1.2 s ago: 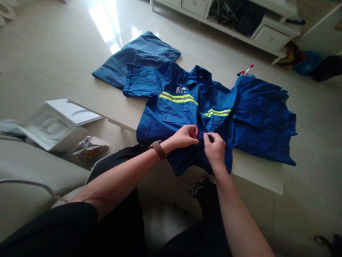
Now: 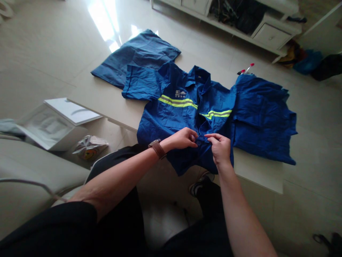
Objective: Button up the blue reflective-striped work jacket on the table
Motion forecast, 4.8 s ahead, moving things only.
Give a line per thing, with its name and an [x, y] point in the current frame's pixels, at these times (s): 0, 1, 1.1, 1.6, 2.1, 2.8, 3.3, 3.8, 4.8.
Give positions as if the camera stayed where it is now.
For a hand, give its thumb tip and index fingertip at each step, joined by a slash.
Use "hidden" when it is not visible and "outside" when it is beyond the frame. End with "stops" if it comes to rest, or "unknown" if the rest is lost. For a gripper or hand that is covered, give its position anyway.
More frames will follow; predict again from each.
left hand: [199, 147]/[196, 143] [196, 163]/[191, 162] [197, 160]/[191, 162] [193, 135]/[195, 129] [187, 135]/[187, 134] [190, 135]/[191, 136] [192, 134]/[195, 137] [193, 135]/[198, 136] [200, 136]/[198, 137]
right hand: [208, 138]/[205, 135] [204, 141]/[202, 139] [204, 143]/[203, 139] [203, 143]/[201, 138] [201, 142]/[198, 138] [202, 142]/[199, 137] [200, 140]/[197, 135] [200, 137]/[198, 135] [200, 138]/[199, 139]

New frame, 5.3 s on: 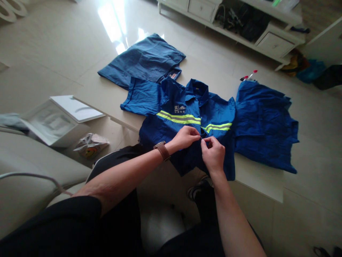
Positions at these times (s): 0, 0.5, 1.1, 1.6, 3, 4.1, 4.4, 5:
blue work jacket with reflective stripes: [190, 124] [190, 125] [188, 128] [188, 128] [188, 127] [187, 129] stops
left hand: [199, 137]/[200, 139] [198, 142]/[200, 139] [194, 149]/[199, 148] [190, 137]/[186, 138] [202, 129]/[197, 133] [191, 133]/[190, 131] [190, 134]/[193, 128] [190, 134]/[195, 133]
right hand: [203, 140]/[202, 143] [204, 139]/[203, 142] [206, 142]/[205, 141] [213, 144]/[206, 139] [205, 143]/[199, 142] stops

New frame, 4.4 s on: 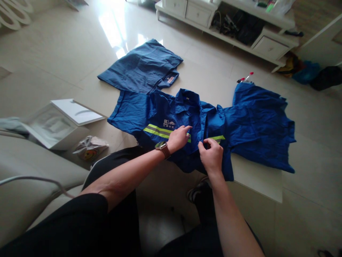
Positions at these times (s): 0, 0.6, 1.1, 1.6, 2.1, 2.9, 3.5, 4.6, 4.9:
left hand: [188, 135]/[191, 128] [187, 134]/[193, 134] [193, 138]/[197, 139] [192, 139]/[197, 139] [199, 138]/[197, 138] [196, 136]/[192, 136] [196, 137]/[191, 133] [196, 137]/[189, 134] [196, 137]/[188, 134]

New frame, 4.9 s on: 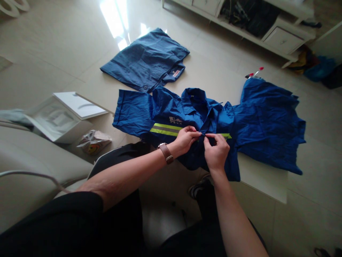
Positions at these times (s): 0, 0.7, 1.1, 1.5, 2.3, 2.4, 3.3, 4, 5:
left hand: [202, 135]/[194, 131] [202, 136]/[195, 132] [203, 135]/[196, 133] [203, 134]/[194, 132] [206, 134]/[198, 131] [205, 134]/[200, 131] [200, 142]/[203, 135] [199, 143]/[202, 138] [196, 151]/[199, 151]

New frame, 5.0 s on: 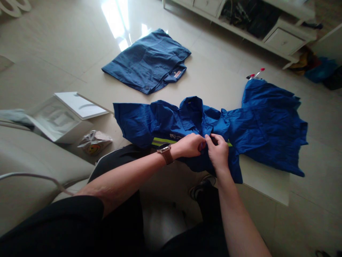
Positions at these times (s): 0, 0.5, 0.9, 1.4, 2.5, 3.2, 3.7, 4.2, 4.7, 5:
left hand: [197, 152]/[201, 152] [193, 138]/[194, 134] [189, 136]/[192, 137] [195, 135]/[199, 135] [199, 138]/[205, 138] [205, 136]/[206, 136] [204, 136]/[205, 135] [202, 138]/[202, 131] [203, 140]/[203, 132] [200, 138]/[205, 136]

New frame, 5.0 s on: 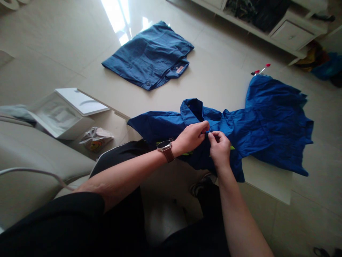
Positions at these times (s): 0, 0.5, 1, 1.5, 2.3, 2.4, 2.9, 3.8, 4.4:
blue work jacket with reflective stripes: [194, 137] [195, 140] [194, 143] [197, 143] [194, 150] [198, 156] outside [213, 154] [202, 127]
left hand: [202, 136]/[208, 134] [192, 126]/[192, 118] [180, 118]/[185, 110] [178, 120]/[183, 113] [163, 129]/[163, 130] [164, 128]/[164, 130] unknown
right hand: [209, 133]/[210, 136] [212, 138]/[215, 137] [204, 137]/[206, 138] [217, 136]/[216, 133] [241, 129]/[239, 128] [262, 139]/[259, 138] unknown

